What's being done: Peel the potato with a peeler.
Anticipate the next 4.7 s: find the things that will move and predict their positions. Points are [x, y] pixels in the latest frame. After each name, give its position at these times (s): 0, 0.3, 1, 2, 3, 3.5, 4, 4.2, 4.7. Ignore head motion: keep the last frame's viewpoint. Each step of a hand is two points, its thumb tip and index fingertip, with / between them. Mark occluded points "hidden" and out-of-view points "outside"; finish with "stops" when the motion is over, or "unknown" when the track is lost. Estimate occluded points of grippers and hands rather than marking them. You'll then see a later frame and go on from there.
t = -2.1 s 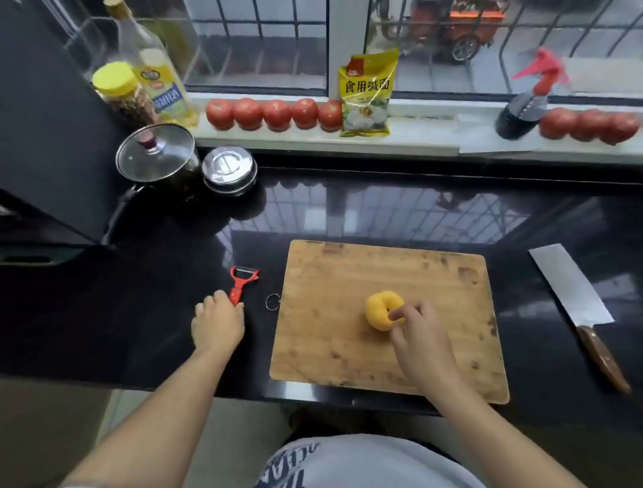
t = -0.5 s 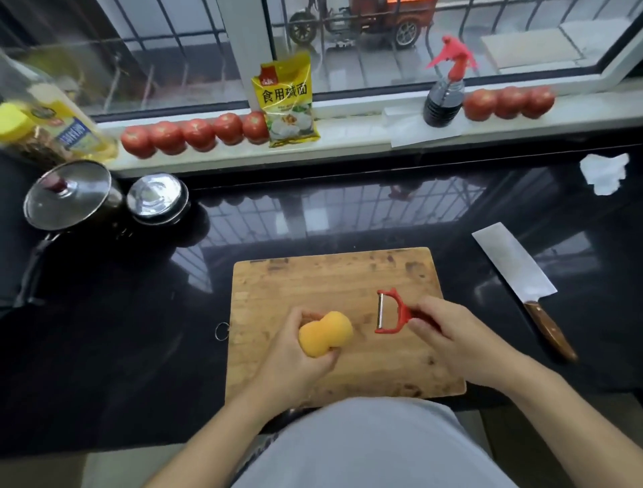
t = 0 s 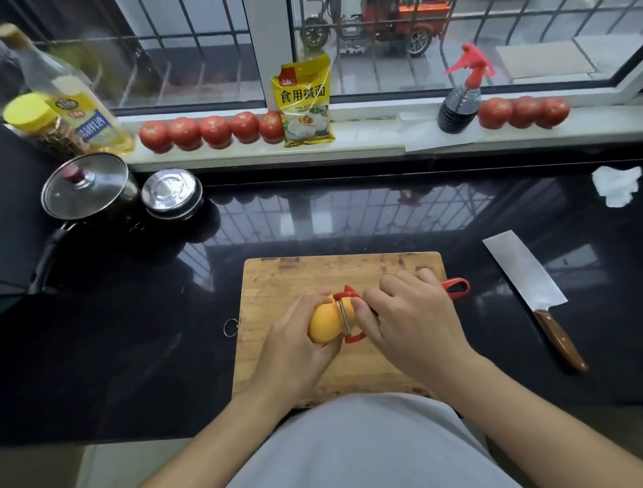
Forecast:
red Y-shaped peeler: [354, 312] [356, 318] [389, 304] [388, 307] [392, 311] [356, 320] [402, 307] [387, 311] [368, 322]
round yellow peach-like potato: [331, 321] [333, 326] [323, 325] [322, 323] [323, 323] [326, 329] [327, 326] [331, 333] [332, 336]
left hand: [343, 334]/[334, 298] [345, 341]/[340, 303] [334, 347]/[326, 312] [331, 344]/[319, 315] [347, 351]/[328, 309] [342, 350]/[334, 315] [342, 352]/[328, 314] [345, 354]/[334, 320] [351, 359]/[334, 325]
right hand: [360, 290]/[382, 311] [360, 298]/[383, 317] [392, 285]/[405, 312] [391, 290]/[405, 320] [396, 294]/[407, 325] [359, 299]/[381, 322] [404, 291]/[413, 314] [393, 293]/[413, 325] [374, 306]/[391, 332]

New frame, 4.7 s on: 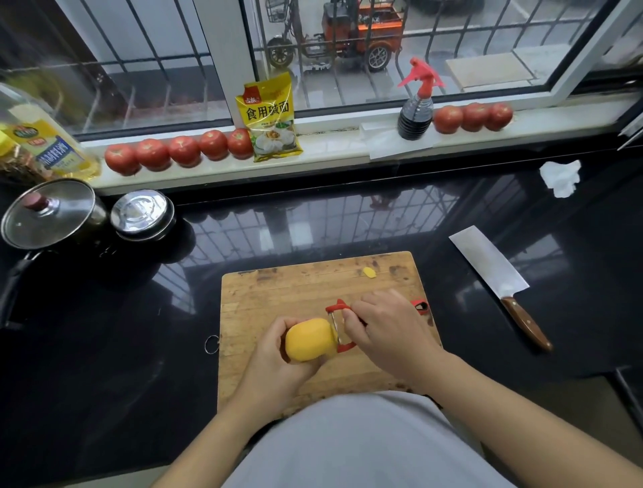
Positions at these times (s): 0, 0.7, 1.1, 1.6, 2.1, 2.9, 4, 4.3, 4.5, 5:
red Y-shaped peeler: [344, 322] [336, 320] [362, 312] [333, 316] [357, 310] [326, 327] [347, 323] [382, 313] [391, 304] [338, 320]
round yellow peach-like potato: [310, 339] [312, 334] [303, 331] [306, 328] [304, 331] [311, 333] [322, 334] [306, 325] [304, 318] [319, 325]
left hand: [330, 360]/[312, 328] [317, 356]/[312, 321] [311, 358]/[299, 321] [324, 347]/[303, 321] [318, 357]/[302, 323] [332, 344]/[318, 300] [341, 349]/[337, 304] [324, 346]/[314, 305] [325, 338]/[313, 295] [328, 337]/[335, 297]
right hand: [348, 305]/[366, 329] [341, 301]/[360, 323] [361, 295]/[376, 314] [336, 294]/[357, 318] [356, 292]/[376, 315] [331, 307]/[352, 329] [352, 302]/[372, 328] [385, 297]/[407, 324] [395, 288]/[407, 316] [346, 298]/[365, 322]

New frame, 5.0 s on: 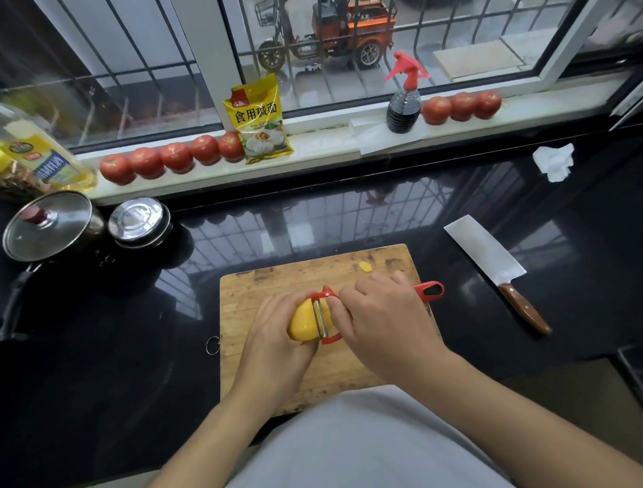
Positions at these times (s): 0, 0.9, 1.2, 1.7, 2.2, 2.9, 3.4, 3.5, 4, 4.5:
red Y-shaped peeler: [329, 313] [356, 302] [325, 314] [381, 295] [356, 312] [338, 320] [336, 331] [335, 331] [340, 311] [379, 297]
round yellow peach-like potato: [310, 319] [305, 320] [305, 319] [313, 316] [303, 323] [315, 335] [321, 340] [322, 340] [316, 339] [299, 320]
left hand: [320, 330]/[324, 290] [315, 340]/[304, 305] [316, 337]/[313, 301] [321, 335]/[314, 300] [312, 329]/[304, 283] [314, 317]/[326, 299] [314, 307]/[339, 312] [315, 310]/[332, 319] [306, 311]/[333, 312] [287, 304]/[314, 297]
right hand: [335, 291]/[355, 313] [361, 282]/[381, 311] [331, 291]/[352, 313] [386, 276]/[401, 303] [354, 292]/[381, 321] [339, 297]/[363, 313] [338, 307]/[362, 324] [338, 308]/[363, 324] [342, 289]/[367, 310] [377, 282]/[390, 294]

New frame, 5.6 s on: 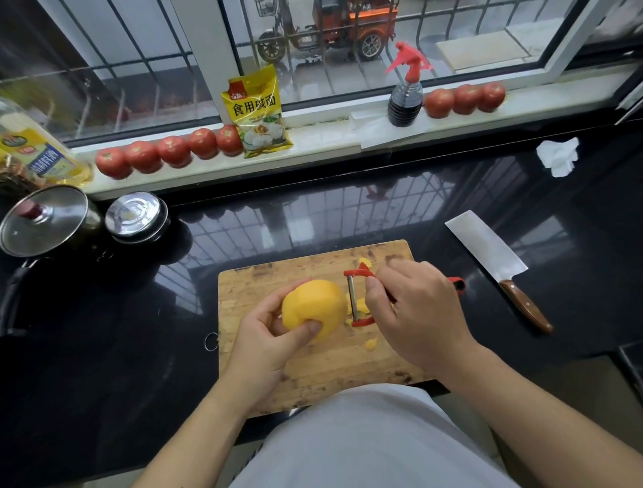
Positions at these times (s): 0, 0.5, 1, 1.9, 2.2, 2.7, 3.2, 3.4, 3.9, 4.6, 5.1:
red Y-shaped peeler: [364, 294] [338, 300] [376, 296] [337, 308] [350, 306] [378, 297] [343, 301] [353, 302] [386, 300] [356, 300] [371, 295]
left hand: [328, 327]/[313, 283] [326, 319]/[309, 290] [332, 322]/[304, 291] [334, 318]/[327, 295] [330, 327]/[324, 296] [320, 325]/[306, 287] [328, 328]/[316, 287] [328, 334]/[316, 295] [321, 325]/[308, 283] [339, 329]/[321, 292] [334, 326]/[317, 292]
right hand: [376, 269]/[391, 300] [348, 279]/[366, 298] [378, 279]/[394, 302] [341, 288]/[362, 300] [355, 285]/[374, 305] [381, 279]/[395, 302] [352, 279]/[369, 300] [361, 282]/[379, 306] [388, 284]/[398, 305] [363, 284]/[384, 306] [378, 276]/[392, 299]

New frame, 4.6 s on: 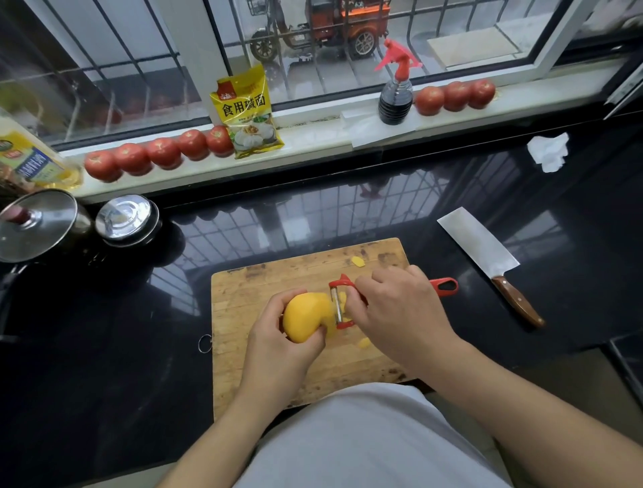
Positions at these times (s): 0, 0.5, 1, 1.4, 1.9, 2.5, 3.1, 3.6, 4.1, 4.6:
red Y-shaped peeler: [346, 300] [361, 294] [329, 311] [375, 293] [326, 294] [366, 292] [395, 317] [324, 303] [373, 299] [330, 303]
round yellow peach-like potato: [308, 316] [309, 313] [309, 317] [301, 308] [301, 301] [287, 294] [301, 311] [307, 315] [290, 303] [311, 305]
left hand: [329, 329]/[310, 292] [324, 326]/[307, 292] [330, 332]/[316, 294] [314, 322]/[293, 290] [322, 310]/[297, 288] [296, 300]/[282, 277] [302, 314]/[306, 292] [317, 316]/[312, 288] [293, 305]/[284, 277] [312, 302]/[314, 284]
right hand: [352, 283]/[374, 305] [368, 275]/[382, 298] [337, 293]/[356, 308] [378, 275]/[394, 299] [333, 275]/[355, 291] [374, 273]/[385, 300] [413, 322]/[409, 320] [329, 277]/[355, 299] [374, 275]/[395, 304] [339, 282]/[360, 307]

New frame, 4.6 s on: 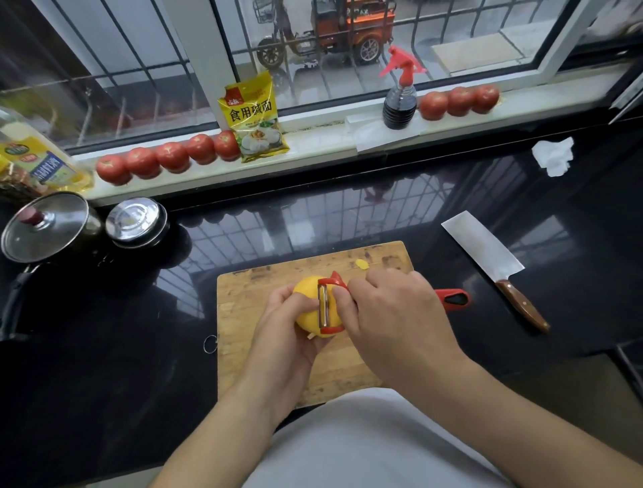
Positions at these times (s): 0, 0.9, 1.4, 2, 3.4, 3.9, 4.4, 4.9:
red Y-shaped peeler: [334, 303] [325, 303] [370, 303] [360, 253] [458, 297] [437, 297] [351, 313] [321, 339]
round yellow peach-like potato: [315, 305] [308, 304] [302, 287] [311, 299] [307, 332] [318, 330] [303, 347] [312, 369]
left hand: [316, 302]/[319, 285] [304, 283]/[318, 274] [290, 270]/[296, 257] [283, 275]/[310, 263] [288, 309]/[321, 320] [304, 302]/[330, 301] [294, 298]/[335, 337] [326, 303]/[351, 360]
right hand: [343, 282]/[363, 307] [334, 279]/[356, 306] [372, 287]/[389, 316] [344, 262]/[363, 280] [451, 310]/[455, 305] [428, 299]/[436, 309] [346, 296]/[336, 294] [314, 302]/[311, 311]

